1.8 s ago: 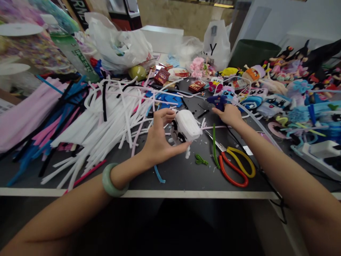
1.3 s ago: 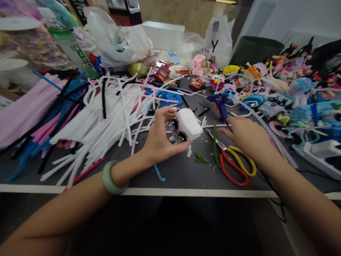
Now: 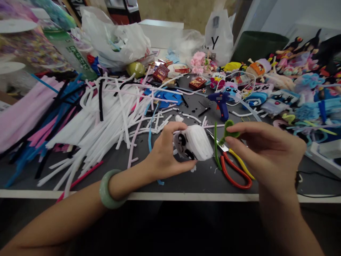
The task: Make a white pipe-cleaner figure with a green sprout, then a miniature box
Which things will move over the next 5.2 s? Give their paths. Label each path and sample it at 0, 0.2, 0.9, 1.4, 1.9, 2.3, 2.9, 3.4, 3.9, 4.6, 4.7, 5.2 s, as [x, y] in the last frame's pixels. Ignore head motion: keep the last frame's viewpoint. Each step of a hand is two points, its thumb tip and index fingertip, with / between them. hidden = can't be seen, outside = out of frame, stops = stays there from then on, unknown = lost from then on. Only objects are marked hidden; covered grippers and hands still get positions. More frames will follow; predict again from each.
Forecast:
white pipe-cleaner figure with sad face: [194, 144] [195, 145] [195, 145] [194, 145] [193, 146] [194, 145] [191, 126] [206, 127] [207, 134] stops
green pipe-cleaner sprout: [229, 132] hidden [211, 138] [210, 140] [210, 141] [209, 141] [201, 109] [230, 102] [229, 102] [225, 104] [224, 104] [222, 105]
left hand: [192, 157]/[188, 128] [193, 159]/[190, 130] [193, 161]/[190, 130] [194, 161]/[190, 130] [193, 161]/[190, 130] [194, 161]/[188, 129] [203, 141]/[179, 115] [206, 147]/[192, 114] [194, 116]/[194, 112] [208, 115]/[209, 117] [209, 117]/[210, 117] [207, 113]/[205, 111]
right hand: [228, 138]/[228, 132] [223, 144]/[223, 141] [216, 149]/[211, 144] [213, 153]/[206, 150] [212, 153]/[205, 152] [219, 153]/[211, 144] [194, 148]/[201, 124] [209, 130]/[211, 118] [214, 129]/[211, 119] [213, 132]/[212, 122] stops

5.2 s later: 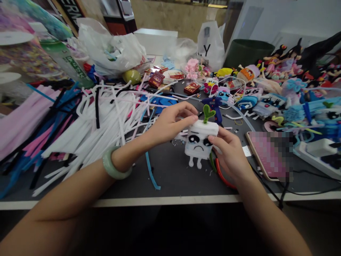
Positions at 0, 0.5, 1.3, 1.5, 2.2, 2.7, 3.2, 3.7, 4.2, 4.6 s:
white pipe-cleaner figure with sad face: [200, 141] [199, 141] [196, 141] [196, 141] [189, 129] [194, 127] [203, 123] [209, 118] stops
green pipe-cleaner sprout: [208, 114] [208, 113] [211, 121] [212, 121] [202, 104] [196, 98] [210, 91] [217, 89] [220, 88] [222, 89]
left hand: [198, 119]/[197, 117] [201, 126]/[196, 118] [200, 134]/[197, 120] [201, 134]/[197, 120] [192, 118]/[187, 105] [191, 108]/[183, 106] [186, 98]/[192, 104] [188, 108]/[185, 108] [191, 117]/[186, 108] [190, 119]/[185, 110]
right hand: [206, 136]/[204, 127] [208, 134]/[202, 126] [210, 136]/[211, 129] [211, 137]/[211, 130] [214, 134]/[224, 129] [195, 144]/[196, 132] [203, 138]/[202, 129] [208, 134]/[207, 128] [210, 132]/[209, 128] [208, 134]/[208, 127]

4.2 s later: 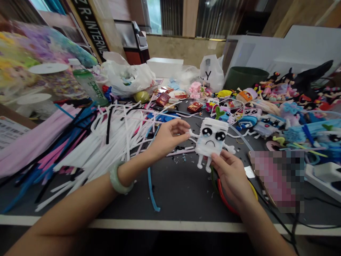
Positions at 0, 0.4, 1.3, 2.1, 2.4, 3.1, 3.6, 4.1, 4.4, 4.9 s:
green pipe-cleaner sprout: [219, 113] [220, 113] [213, 111] [216, 112] [212, 113] [217, 113] [216, 112] [212, 113] [212, 115] [214, 116]
left hand: [193, 137]/[188, 129] [192, 139]/[187, 131] [189, 140]/[189, 134] [191, 136]/[194, 136] [190, 136]/[194, 139] [192, 136]/[197, 136] [209, 158]/[205, 144] [206, 153]/[201, 143] [205, 155]/[200, 144] [206, 158]/[199, 150]
right hand: [211, 152]/[210, 148] [209, 154]/[209, 147] [210, 155]/[211, 145] [208, 155]/[210, 145] [208, 155]/[209, 145] [208, 154]/[211, 144] [212, 153]/[210, 145] [211, 154]/[210, 146] [223, 150]/[223, 147] [223, 150]/[222, 149]

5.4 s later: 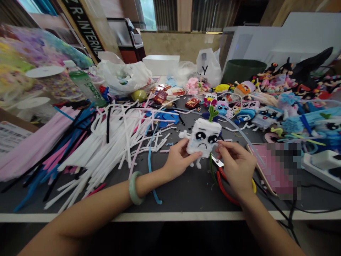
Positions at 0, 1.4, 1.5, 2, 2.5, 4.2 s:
white pipe-cleaner figure with sad face: [205, 139] [199, 138] [196, 135] [194, 134] stops
green pipe-cleaner sprout: [213, 114] [203, 112] [197, 110] [194, 109] stops
left hand: [203, 154]/[197, 147] [201, 154]/[192, 147] [199, 150]/[190, 146] [196, 147]/[187, 146] [196, 147]/[189, 142] [195, 146]/[189, 141]
right hand: [219, 145]/[217, 143] [216, 146]/[215, 146] [219, 149]/[219, 143] [272, 146]/[263, 147] [295, 167]/[293, 167] [271, 173]/[269, 173]

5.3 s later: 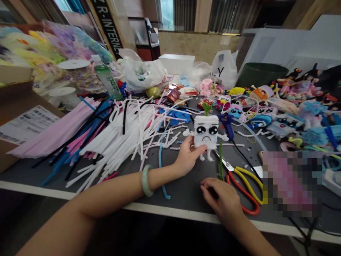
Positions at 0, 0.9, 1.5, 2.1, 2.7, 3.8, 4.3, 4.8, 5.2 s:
white pipe-cleaner figure with sad face: [206, 132] [203, 131] [204, 131] [199, 115] [249, 156] [295, 122] [275, 121] [276, 127] [276, 127]
green pipe-cleaner sprout: [207, 109] [203, 109] [203, 109] [197, 96] [276, 113] [307, 102] [281, 104] [287, 113] [287, 113]
left hand: [209, 146]/[202, 139] [206, 143]/[200, 138] [206, 143]/[200, 138] [201, 125]/[195, 121] [238, 175]/[225, 152] [169, 182]/[161, 167] unknown
right hand: [205, 186]/[203, 190] [212, 186]/[209, 191] [214, 188]/[210, 195] [215, 189]/[211, 195] [248, 190]/[248, 167] [296, 128]/[287, 128] [276, 122]/[270, 123] [283, 129]/[275, 132] [326, 180]/[318, 174]

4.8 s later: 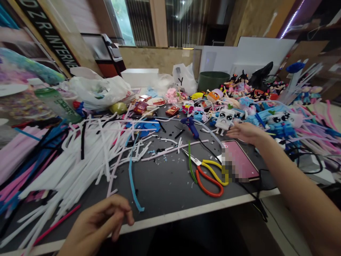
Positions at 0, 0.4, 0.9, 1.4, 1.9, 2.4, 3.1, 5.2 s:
right hand: [231, 121]/[227, 124] [255, 151]/[252, 149] [256, 156]/[255, 162] [265, 166]/[271, 173] [253, 167]/[258, 179] [253, 155]/[246, 152] [246, 154]/[242, 157] [190, 205]/[186, 211]

